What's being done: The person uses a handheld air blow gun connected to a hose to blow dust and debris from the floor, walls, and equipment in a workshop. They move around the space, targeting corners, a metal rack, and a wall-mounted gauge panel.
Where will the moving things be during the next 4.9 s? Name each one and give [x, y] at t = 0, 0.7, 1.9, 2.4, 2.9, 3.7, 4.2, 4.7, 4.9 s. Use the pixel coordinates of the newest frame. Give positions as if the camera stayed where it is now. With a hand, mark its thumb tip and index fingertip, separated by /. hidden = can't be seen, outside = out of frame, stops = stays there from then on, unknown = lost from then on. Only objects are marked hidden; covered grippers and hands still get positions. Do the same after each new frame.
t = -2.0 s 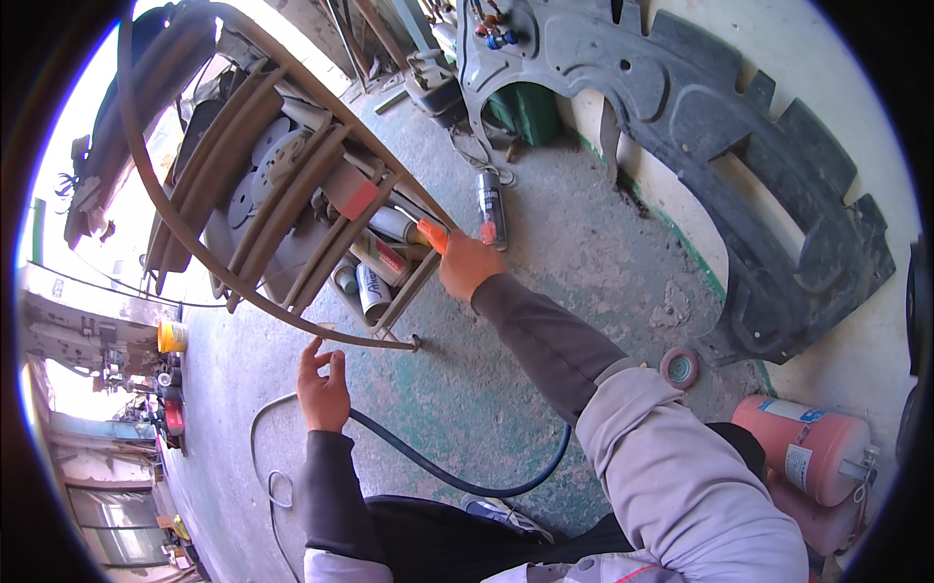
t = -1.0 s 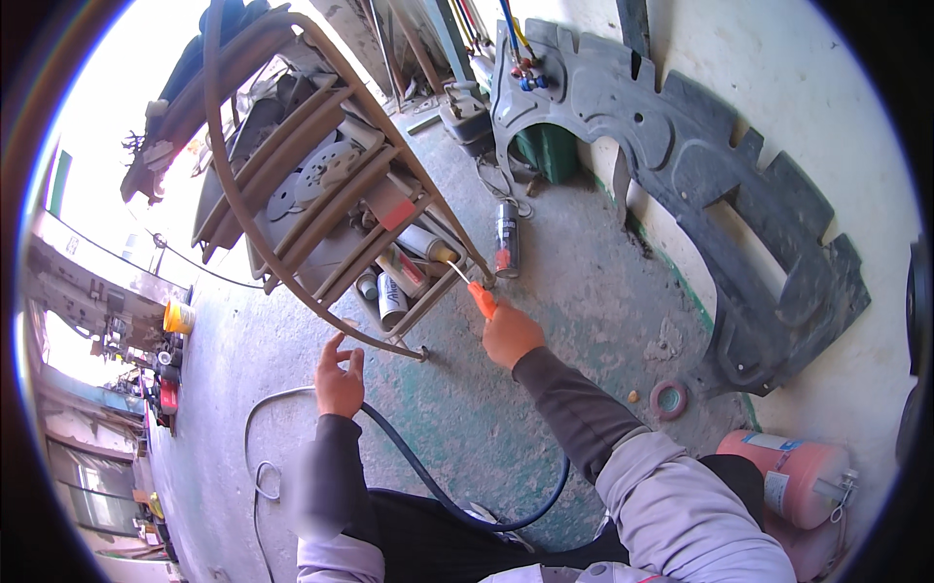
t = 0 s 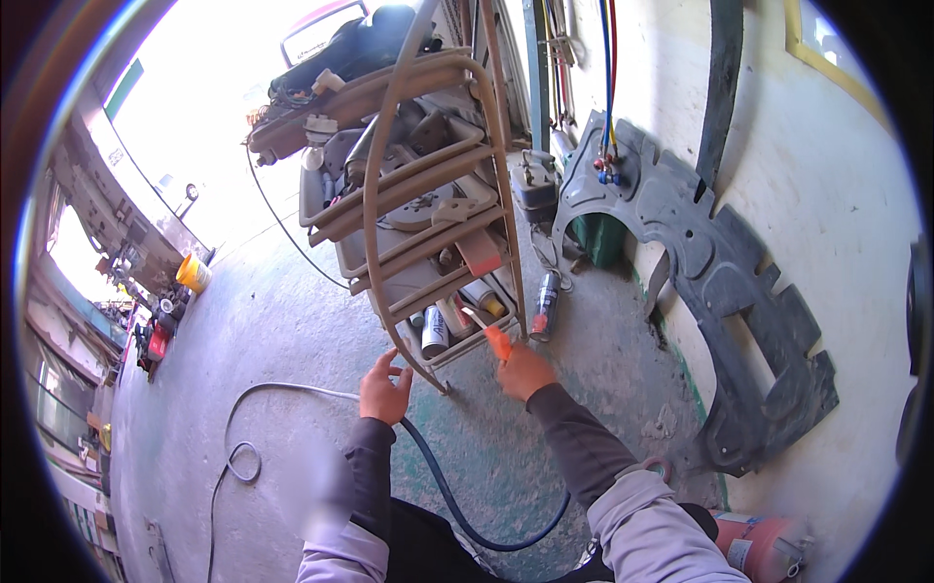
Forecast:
orange air blow gun: [499, 344] [508, 341] [537, 332] [562, 331] [632, 361] [678, 389] [808, 552] hidden hidden
blue and grey air hose: [467, 528] [474, 524] [468, 519] [471, 519] [467, 536] outside hidden hidden hidden
left hand: [409, 371]/[395, 351] [409, 370]/[397, 349] [412, 372]/[398, 351] [412, 370]/[398, 349] [413, 372]/[396, 356] [401, 398]/[395, 399] [265, 516]/[289, 547] unknown
right hand: [504, 362]/[516, 356] [516, 359]/[527, 348] [533, 349]/[544, 347] [553, 344]/[560, 334] [615, 365]/[612, 380] [667, 387]/[663, 419] [802, 544]/[798, 560] unknown

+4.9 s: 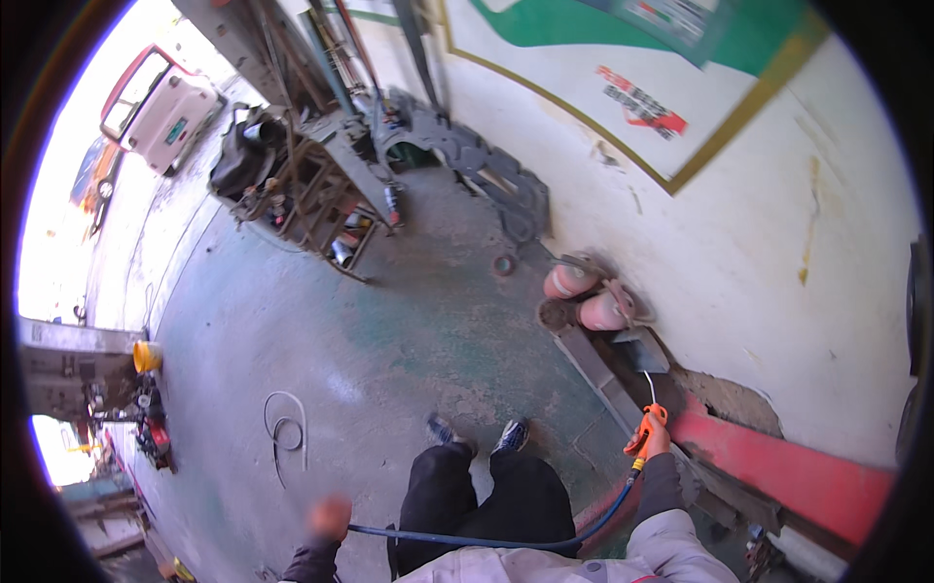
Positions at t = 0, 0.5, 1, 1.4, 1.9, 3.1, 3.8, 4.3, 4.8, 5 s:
orange air blow gun: [649, 424] [663, 335] [541, 554] [477, 526] [386, 483] [236, 256] [180, 210] [174, 192] [154, 189] [119, 197]
blue and grey air hose: [482, 542] [484, 496] [398, 528] [369, 530] [311, 526] [181, 346] [147, 286] [148, 275] [140, 284] [119, 257]
left hand: [347, 502]/[347, 512] [337, 539]/[316, 526] [303, 553]/[295, 565] [300, 566]/[300, 580] [283, 580]/outside [160, 422]/[174, 439] [132, 346]/[143, 353] [132, 327]/[142, 333] [148, 315]/[152, 312] [118, 274]/[125, 275]
right hand: [650, 411]/[641, 415] [652, 332]/[652, 354] [545, 534]/[542, 544] [479, 514]/[476, 515] [383, 472]/[379, 469] [234, 248]/[235, 255] [177, 207]/[180, 213] [173, 192]/[173, 196] [152, 184]/[153, 192] [115, 206]/[123, 202]

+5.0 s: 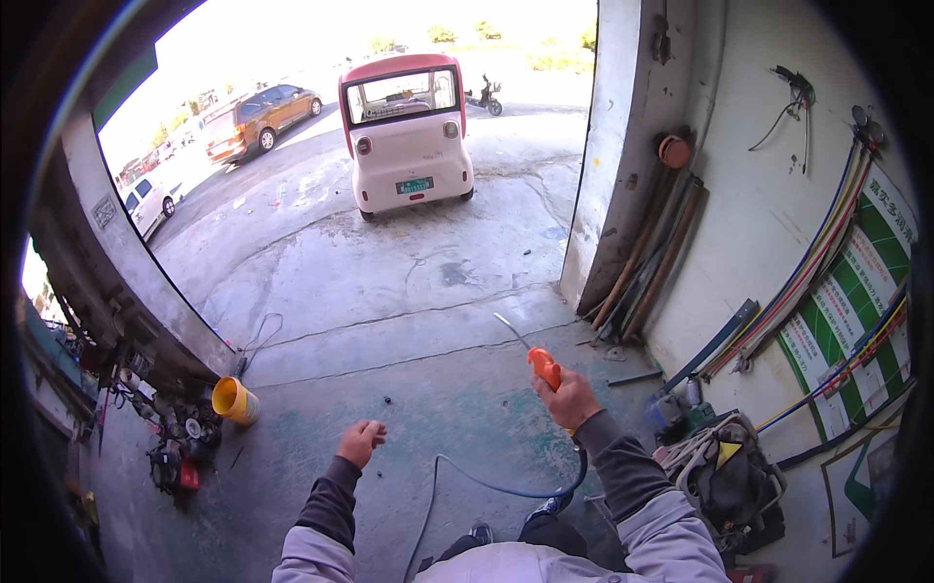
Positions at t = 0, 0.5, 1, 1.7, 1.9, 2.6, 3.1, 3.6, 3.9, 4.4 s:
orange air blow gun: [546, 370] [582, 483] [499, 543] outside [424, 574] [515, 509] [550, 503] [544, 445] [551, 416] [576, 414]
blue and grey air hose: [511, 491] outside outside outside [471, 581] outside outside [547, 525] [551, 485] [565, 466]
metal tool cart with loaded shelves: [718, 484] [718, 484] [718, 484] [718, 484] [718, 484] [718, 484] [718, 484] [698, 489] [685, 470] [678, 476]
left hand: [374, 422]/[383, 430] [494, 375]/[499, 374] [529, 564]/[514, 556] outside outside [526, 534]/[518, 525] [566, 525]/[554, 520] [558, 468]/[549, 467] [565, 436]/[556, 434] [586, 433]/[578, 430]
right hand: [534, 381]/[543, 382] [570, 498]/[586, 492] [477, 552]/[492, 521] [340, 487]/[344, 472] [363, 469]/[374, 470] outside [777, 513]/[778, 514] [767, 487]/[765, 495] [761, 470]/[761, 479] [760, 481]/[759, 490]

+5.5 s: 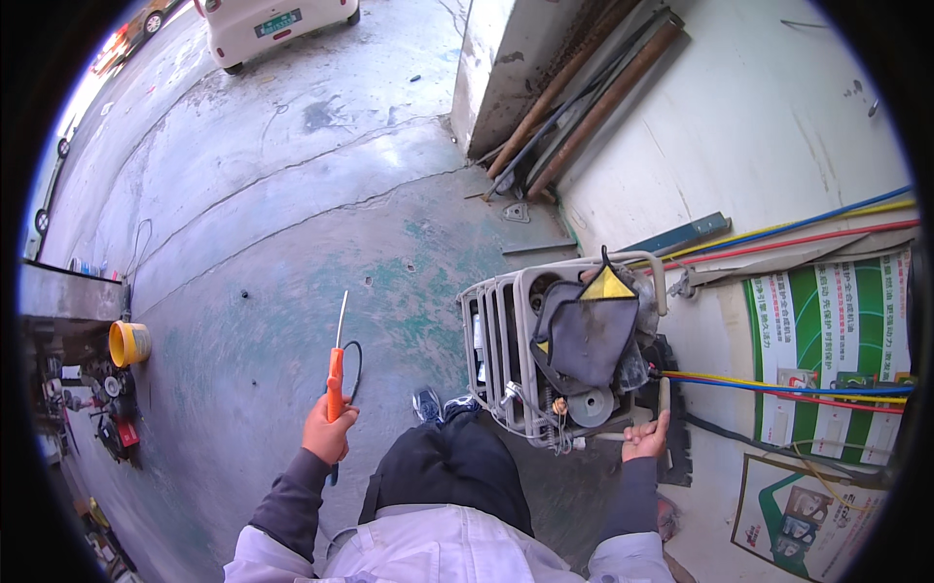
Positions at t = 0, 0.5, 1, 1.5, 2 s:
orange air blow gun: [334, 385] [282, 421] [276, 426] [268, 372] [316, 266]
blue and grey air hose: [334, 474] [315, 501] [315, 504] [304, 473] [329, 371]
metal tool cart with loaded shelves: [562, 353] [543, 281] [542, 232] [559, 225] [564, 221]
left hand: [352, 414]/[347, 402] [306, 445]/[301, 433] [300, 449]/[296, 436] [292, 401]/[289, 387] [336, 294]/[331, 286]
right hand: [670, 413]/[654, 435] [665, 326]/[648, 352] [652, 260]/[638, 276] [666, 245]/[651, 260] [670, 250]/[660, 259]

